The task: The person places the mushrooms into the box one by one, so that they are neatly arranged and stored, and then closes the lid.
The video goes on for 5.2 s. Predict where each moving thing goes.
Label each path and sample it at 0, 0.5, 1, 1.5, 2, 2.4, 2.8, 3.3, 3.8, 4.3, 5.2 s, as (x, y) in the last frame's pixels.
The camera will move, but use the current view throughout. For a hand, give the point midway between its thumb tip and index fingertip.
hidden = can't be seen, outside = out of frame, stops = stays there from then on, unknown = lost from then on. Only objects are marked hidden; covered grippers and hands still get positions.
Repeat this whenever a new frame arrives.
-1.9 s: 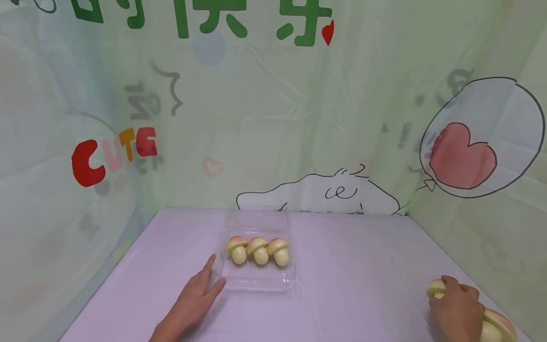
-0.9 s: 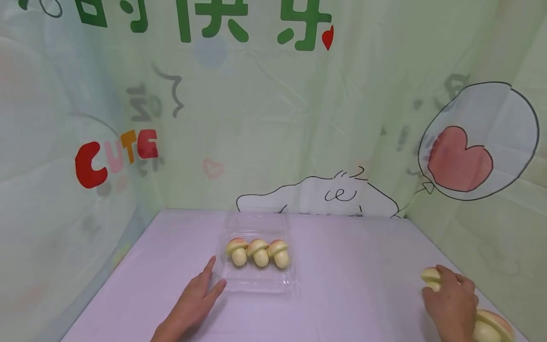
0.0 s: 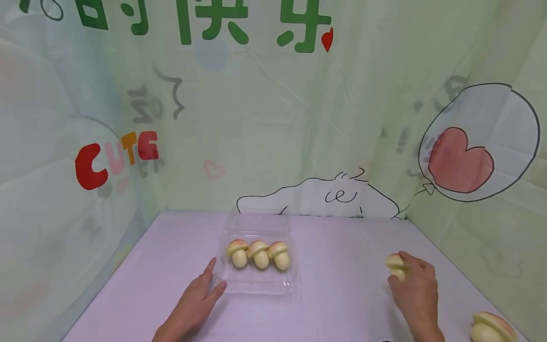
cream toy mushroom with pink cap: (397, 267) (375, 262) (352, 255) (335, 252) (319, 251) (306, 249) (292, 249) (271, 253) (257, 259) (247, 262) (247, 266)
right hand: (411, 264) (388, 258) (365, 252) (349, 249) (333, 249) (318, 246) (304, 247) (282, 253) (269, 258) (260, 263) (260, 264)

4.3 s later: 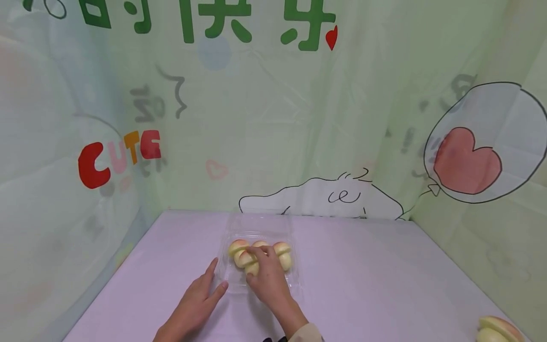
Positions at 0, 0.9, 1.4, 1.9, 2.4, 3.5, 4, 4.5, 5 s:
cream toy mushroom with pink cap: (249, 262) (249, 266) (250, 272) stops
right hand: (262, 263) (262, 264) (267, 267) (266, 265) (266, 255) (294, 244) (309, 243) (322, 246) (335, 248)

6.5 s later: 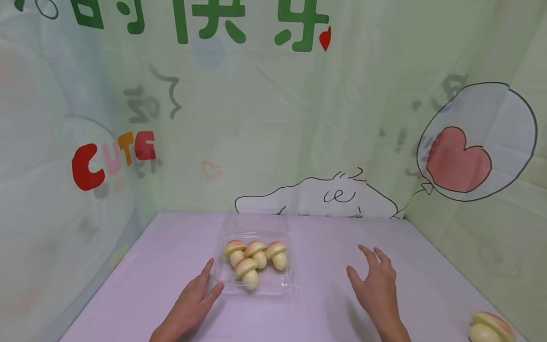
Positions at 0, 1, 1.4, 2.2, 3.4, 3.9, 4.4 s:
cream toy mushroom with pink cap: (490, 329) (490, 329) (490, 329) (490, 329) hidden hidden (480, 310)
right hand: (368, 256) (398, 263) (412, 266) (456, 287) unknown

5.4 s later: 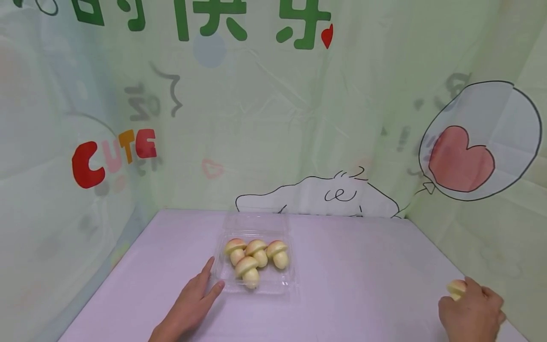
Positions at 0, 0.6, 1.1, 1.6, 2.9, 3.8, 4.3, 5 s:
cream toy mushroom with pink cap: (461, 294) (444, 283) (424, 274) (402, 266) (350, 252) (314, 252) (293, 255) (272, 261)
right hand: (473, 293) (454, 280) (435, 270) (414, 262) (361, 249) (324, 248) (304, 252) (283, 260)

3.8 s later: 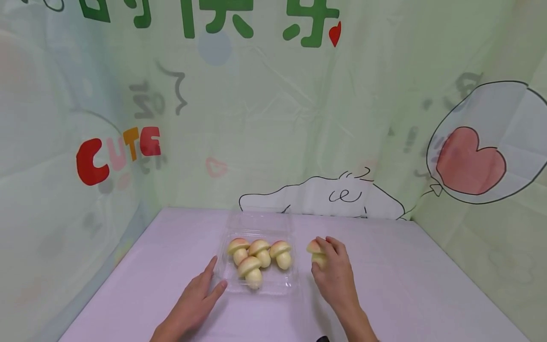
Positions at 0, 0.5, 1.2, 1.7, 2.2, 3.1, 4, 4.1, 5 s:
cream toy mushroom with pink cap: (319, 254) (297, 256) (275, 262) (273, 269) (273, 272) stops
right hand: (329, 250) (308, 253) (287, 261) (284, 264) (283, 268) (283, 269) (300, 238) (303, 237) (307, 235)

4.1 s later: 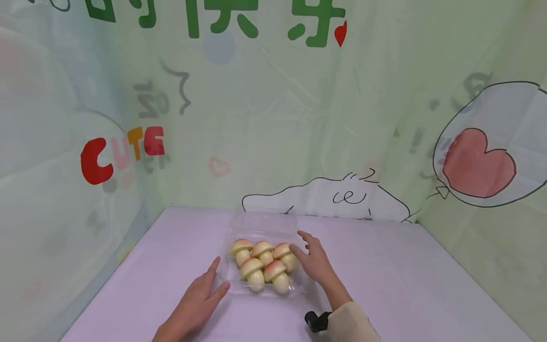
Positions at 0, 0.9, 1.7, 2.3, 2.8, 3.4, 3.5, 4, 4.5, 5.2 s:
right hand: (307, 238) (311, 237) (311, 235) (310, 235) (312, 238) (318, 246) (318, 247) (317, 245) (318, 261) (318, 279)

